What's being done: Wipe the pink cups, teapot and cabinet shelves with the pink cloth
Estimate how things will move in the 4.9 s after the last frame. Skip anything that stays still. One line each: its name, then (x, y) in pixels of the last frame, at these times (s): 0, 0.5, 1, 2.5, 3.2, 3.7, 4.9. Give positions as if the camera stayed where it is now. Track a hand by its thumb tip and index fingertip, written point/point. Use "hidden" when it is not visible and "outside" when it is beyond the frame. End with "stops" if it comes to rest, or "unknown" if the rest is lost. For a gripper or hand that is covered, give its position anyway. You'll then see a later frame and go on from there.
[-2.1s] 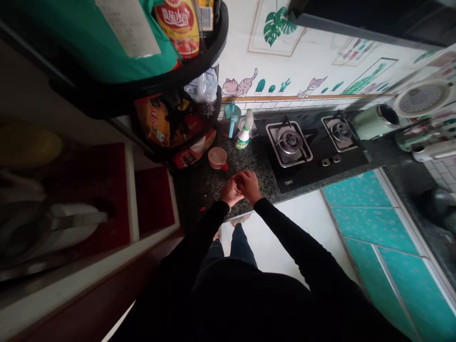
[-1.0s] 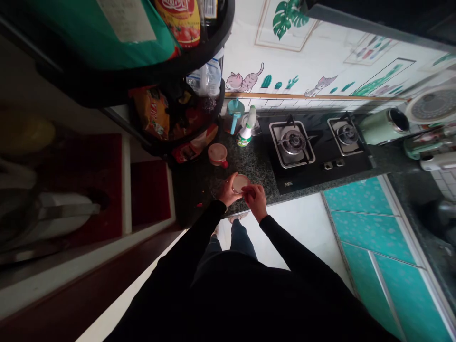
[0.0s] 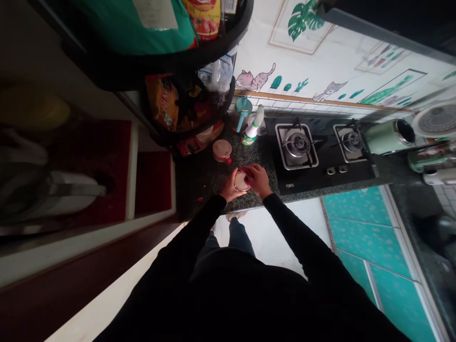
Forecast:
pink cloth: (248, 180) hidden hidden (247, 189) hidden hidden hidden
left hand: (246, 193)/(238, 168) (245, 193)/(236, 168) (247, 191)/(238, 168) (247, 186)/(239, 167) (247, 188)/(240, 166) (247, 189)/(239, 165) (247, 189)/(248, 169)
right hand: (248, 178)/(243, 171) (247, 179)/(239, 174) (250, 177)/(243, 170) (246, 190)/(241, 184) (247, 188)/(242, 182) (240, 179)/(236, 176) (249, 189)/(244, 186)

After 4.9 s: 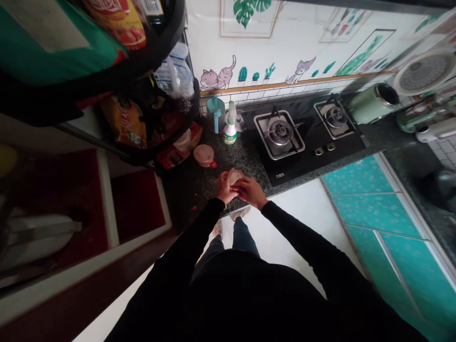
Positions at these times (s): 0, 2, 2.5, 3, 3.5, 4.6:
pink cloth: hidden hidden (238, 188) (243, 175) (243, 187) (241, 171)

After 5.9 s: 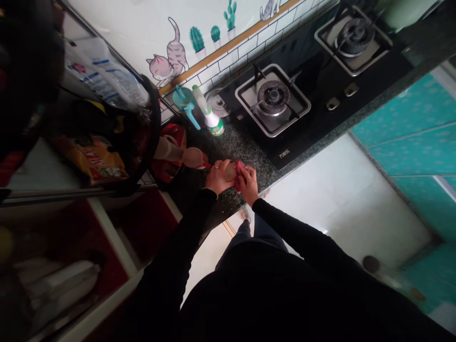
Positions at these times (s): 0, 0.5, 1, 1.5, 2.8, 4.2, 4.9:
clear pink cup with red rim and handle: (229, 173) (227, 171) (229, 170) (230, 170) (231, 168) (226, 164) (224, 155)
pink cloth: (239, 174) (238, 173) (242, 176) (236, 187) (237, 181) (244, 167) (243, 187)
left hand: (234, 182)/(230, 162) (233, 181)/(228, 161) (233, 181)/(227, 156) (235, 179)/(227, 158) (235, 177)/(227, 154) (241, 175)/(221, 151) (233, 166)/(208, 139)
right hand: (240, 179)/(237, 171) (237, 162)/(237, 160) (243, 169)/(242, 164) (242, 172)/(238, 163) (242, 175)/(241, 162) (244, 154)/(234, 153) (249, 175)/(243, 167)

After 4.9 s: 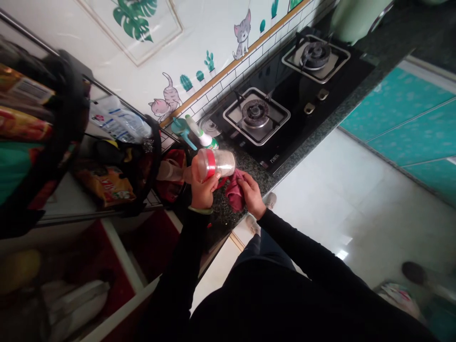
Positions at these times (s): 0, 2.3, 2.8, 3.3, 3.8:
clear pink cup with red rim and handle: (213, 164) (193, 179) (197, 183) (194, 185) (184, 232)
pink cloth: (236, 192) (204, 176) (216, 181) (230, 211) (223, 222)
left hand: (221, 172)/(199, 153) (211, 185)/(183, 170) (214, 198)/(182, 172) (159, 198)/(165, 171) unknown
right hand: (238, 179)/(233, 174) (211, 194)/(206, 170) (194, 154)/(185, 156) (222, 163)/(207, 144) (184, 198)/(172, 196)

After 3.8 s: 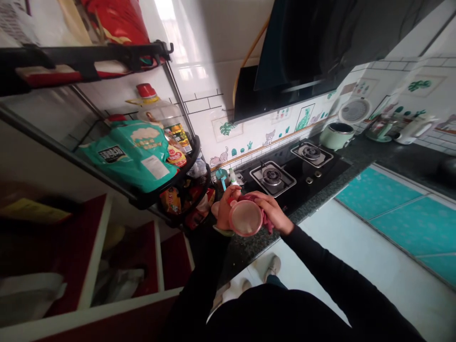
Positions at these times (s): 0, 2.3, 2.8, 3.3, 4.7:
clear pink cup with red rim and handle: (246, 217) (250, 193) (235, 191) stops
pink cloth: (266, 215) (268, 207) (251, 205) (258, 203) (261, 198)
right hand: (253, 198)/(244, 198) (257, 185)/(249, 191) (254, 191)/(251, 185) (259, 203)/(246, 202) (254, 198)/(254, 195)

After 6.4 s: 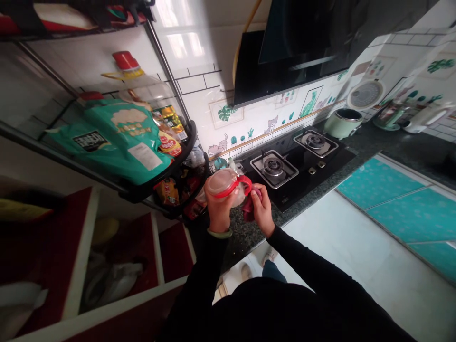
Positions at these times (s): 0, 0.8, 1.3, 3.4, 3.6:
pink cloth: hidden (249, 199) (253, 197) (254, 215) (255, 211)
left hand: (238, 188)/(217, 176) (237, 191)/(214, 175) (244, 191)/(220, 173) (225, 206)/(223, 209) (229, 204)/(226, 207)

